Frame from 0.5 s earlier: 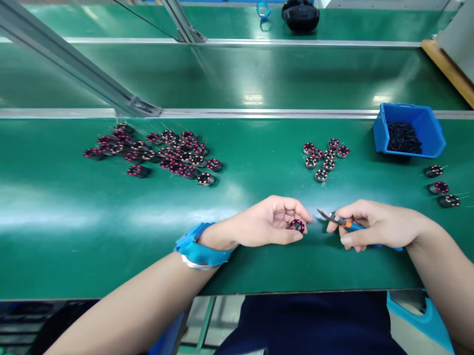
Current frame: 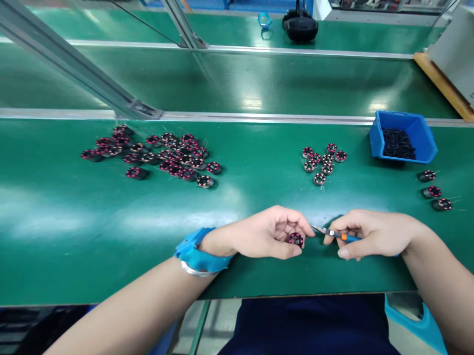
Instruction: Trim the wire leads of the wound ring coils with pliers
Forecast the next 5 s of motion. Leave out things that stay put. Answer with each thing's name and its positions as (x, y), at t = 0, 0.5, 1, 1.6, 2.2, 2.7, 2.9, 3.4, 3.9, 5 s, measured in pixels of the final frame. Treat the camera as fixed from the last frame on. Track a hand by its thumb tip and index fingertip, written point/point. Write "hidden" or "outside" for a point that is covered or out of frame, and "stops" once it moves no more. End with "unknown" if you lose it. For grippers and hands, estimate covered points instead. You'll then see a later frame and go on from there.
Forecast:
pliers with blue and orange handles: (343, 236) (344, 238) (344, 239) (342, 236) (342, 237) (341, 233) (339, 235) (338, 236) (338, 235) (342, 226)
left hand: (304, 258)/(316, 241) (303, 260)/(316, 244) (302, 258)/(316, 244) (303, 260)/(317, 243) (303, 260)/(316, 243) (304, 264)/(317, 244) (305, 264)/(319, 245) (305, 264)/(319, 248) (304, 265)/(322, 249) (315, 177)/(305, 164)
right hand: (338, 261)/(326, 252) (339, 265)/(327, 253) (341, 262)/(329, 254) (335, 257)/(325, 253) (336, 257)/(326, 253) (336, 251)/(327, 250) (335, 255)/(327, 255) (333, 256)/(327, 255) (333, 252)/(328, 256) (333, 238)/(330, 241)

